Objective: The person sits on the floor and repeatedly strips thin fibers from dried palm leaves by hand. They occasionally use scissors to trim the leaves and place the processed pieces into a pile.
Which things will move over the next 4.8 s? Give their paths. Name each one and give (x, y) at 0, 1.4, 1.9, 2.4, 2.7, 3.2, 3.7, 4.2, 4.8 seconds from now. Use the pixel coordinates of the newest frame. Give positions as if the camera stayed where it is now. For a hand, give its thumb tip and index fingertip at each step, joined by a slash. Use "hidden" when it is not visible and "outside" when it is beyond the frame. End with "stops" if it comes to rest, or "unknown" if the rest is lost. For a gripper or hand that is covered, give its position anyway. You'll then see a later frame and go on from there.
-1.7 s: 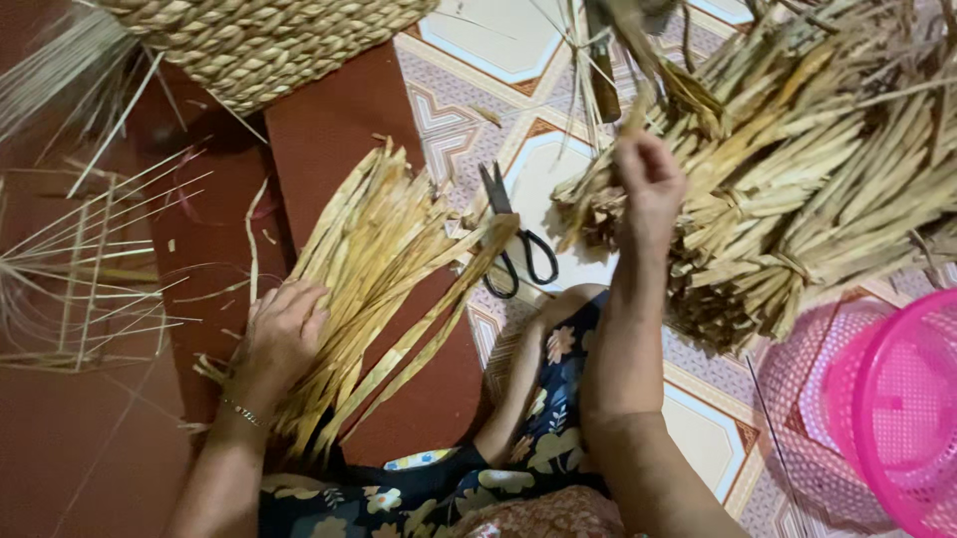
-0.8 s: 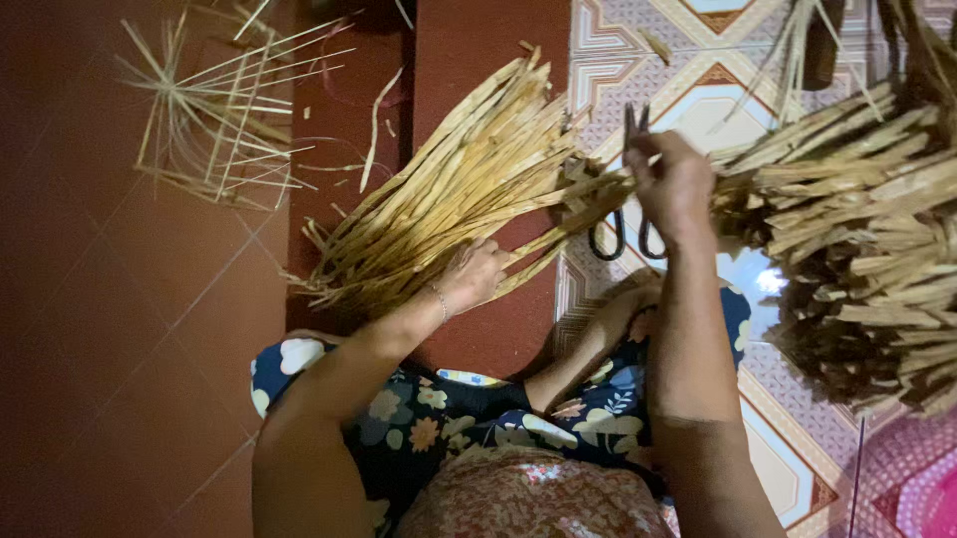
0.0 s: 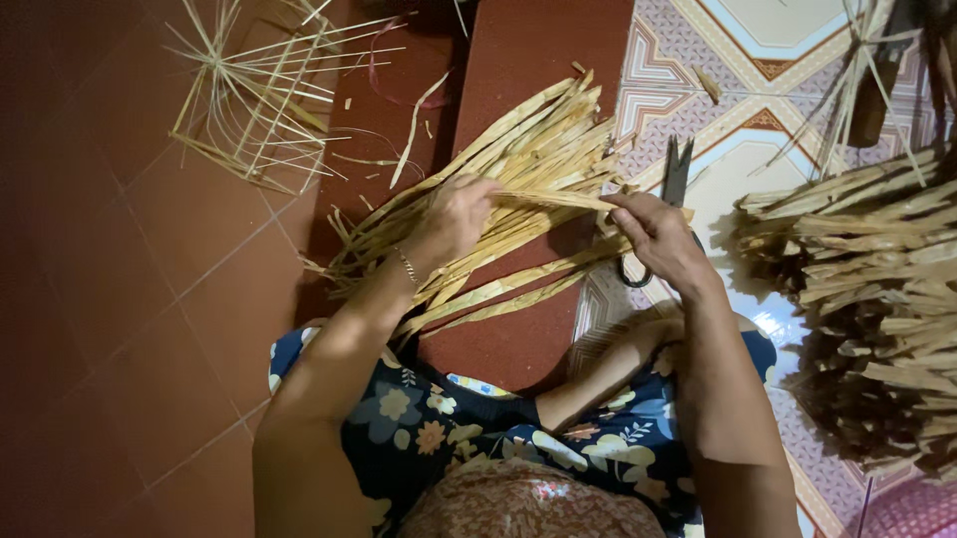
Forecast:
dried palm leaf strip: (546, 197) (558, 226) (546, 220) (548, 218) (547, 226) (569, 239) (577, 247) (573, 247) (558, 210)
left hand: (495, 197)/(505, 189) (523, 229)/(519, 247) (505, 205)/(509, 198) (521, 226)/(519, 228) (519, 219)/(522, 212) (552, 250)/(544, 249) (570, 265)/(575, 224) (565, 242)/(566, 237) (499, 212)/(509, 202)
right hand: (616, 218)/(611, 202) (599, 219)/(593, 214) (578, 233)/(578, 235) (580, 233)/(578, 223) (571, 240)/(576, 239) (587, 232)/(586, 225) (587, 234)/(585, 222) (582, 243)/(580, 236) (629, 218)/(624, 217)

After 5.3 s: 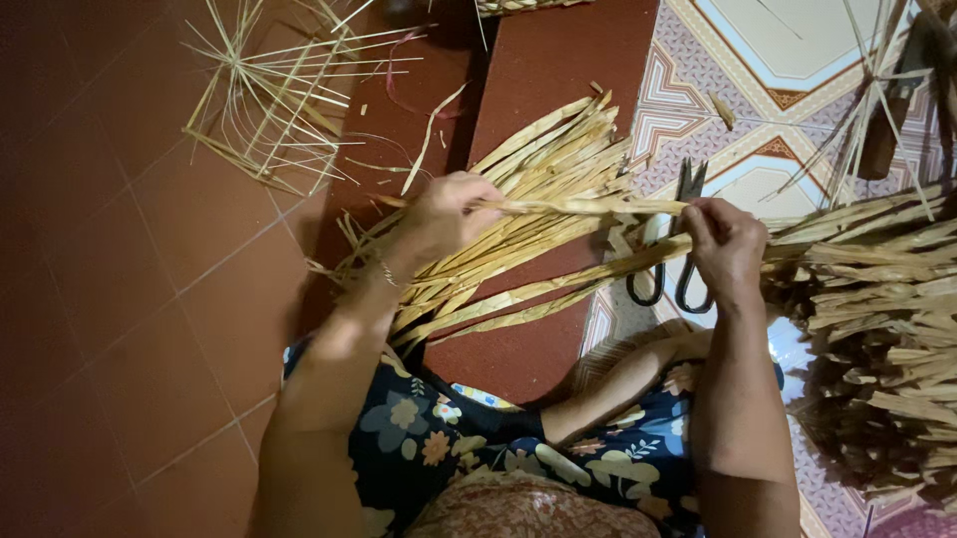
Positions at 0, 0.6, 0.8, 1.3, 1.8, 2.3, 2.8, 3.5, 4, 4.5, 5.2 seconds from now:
dried palm leaf strip: (553, 206) (566, 238) (565, 234) (574, 246) (569, 241) (580, 260) (572, 252) (572, 228) outside hidden hidden
left hand: (498, 213)/(502, 213) (537, 230)/(545, 221) (537, 228)/(541, 219) (549, 256)/(550, 253) (548, 239)/(546, 235) (573, 263)/(578, 246) (566, 244)/(566, 243) (500, 191)/(508, 188) (513, 232)/(518, 234) (521, 253)/(523, 248) (524, 260)/(526, 252)
right hand: (687, 210)/(686, 205) (599, 238)/(598, 234) (600, 236)/(594, 234) (599, 238)/(592, 241) (587, 248)/(586, 247) (586, 257)/(589, 252) (574, 258)/(575, 249) (620, 244)/(629, 241) (952, 244)/(956, 247) outside outside

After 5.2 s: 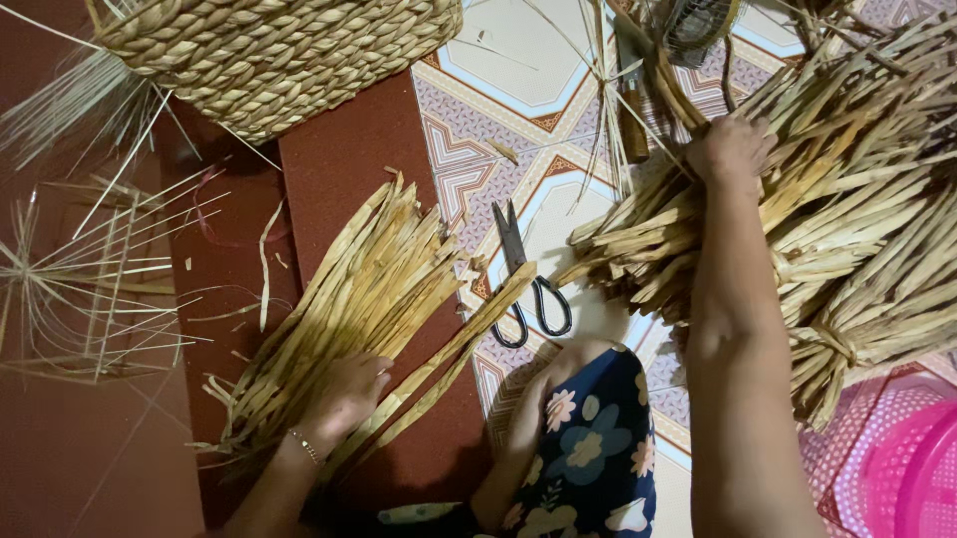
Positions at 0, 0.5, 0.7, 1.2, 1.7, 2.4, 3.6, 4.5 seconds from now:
dried palm leaf strip: (422, 374) (422, 374) (422, 374) (422, 374) (419, 314) (406, 301) (740, 210) hidden
dried palm leaf strip: (440, 387) (440, 387) (440, 387) (440, 387) (440, 387) (440, 387) (440, 387) (431, 320)
bunch of dark dried leaves: (697, 120) (857, 101) (856, 111) hidden hidden hidden hidden hidden
left hand: (388, 376)/(389, 365) (387, 377)/(386, 370) (389, 375)/(389, 366) (410, 377)/(405, 356) (368, 356)/(373, 353) (315, 357)/(320, 364) (322, 337)/(330, 334) (391, 346)/(394, 344)
right hand: (711, 141)/(728, 134) (820, 115)/(846, 103) (828, 105)/(916, 103) (615, 142)/(613, 144) (448, 299)/(434, 272) (449, 296)/(451, 298) (732, 215)/(725, 211) (487, 278)/(469, 249)

